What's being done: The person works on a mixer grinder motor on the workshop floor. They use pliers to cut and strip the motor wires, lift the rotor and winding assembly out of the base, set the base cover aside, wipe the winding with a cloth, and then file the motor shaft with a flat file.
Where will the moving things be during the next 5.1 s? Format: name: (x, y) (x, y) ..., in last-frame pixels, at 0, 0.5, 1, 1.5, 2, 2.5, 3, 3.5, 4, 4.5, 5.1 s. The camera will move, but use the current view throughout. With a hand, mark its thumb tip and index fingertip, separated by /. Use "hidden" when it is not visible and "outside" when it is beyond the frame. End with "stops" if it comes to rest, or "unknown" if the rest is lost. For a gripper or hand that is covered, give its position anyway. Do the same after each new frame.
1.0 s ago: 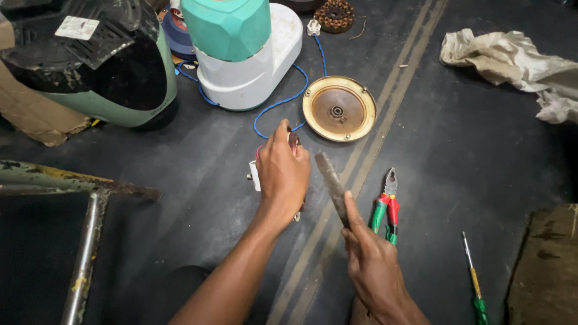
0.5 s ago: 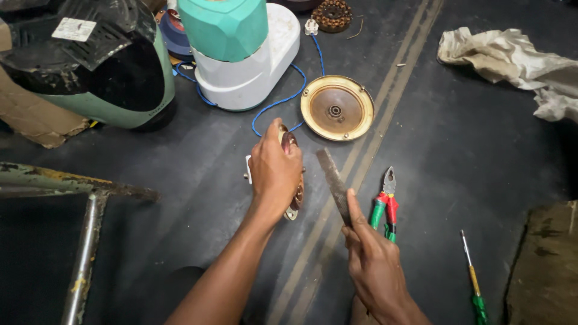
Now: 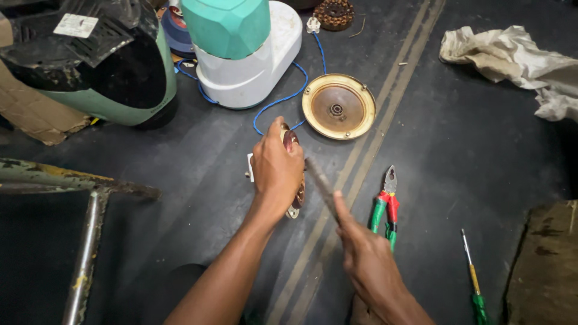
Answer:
flat metal file: (327, 195) (338, 190) (338, 189) (335, 193) (336, 195) (341, 189) (330, 198) (331, 193) stops
left hand: (293, 143)/(279, 118) (295, 144)/(282, 119) (297, 146)/(282, 117) (302, 151)/(287, 118) (296, 148)/(280, 119) stops
right hand: (345, 236)/(342, 191) (352, 237)/(347, 187) (349, 235)/(352, 192) (348, 238)/(347, 188) (345, 237)/(343, 191) (350, 238)/(354, 190) (343, 237)/(343, 193) stops

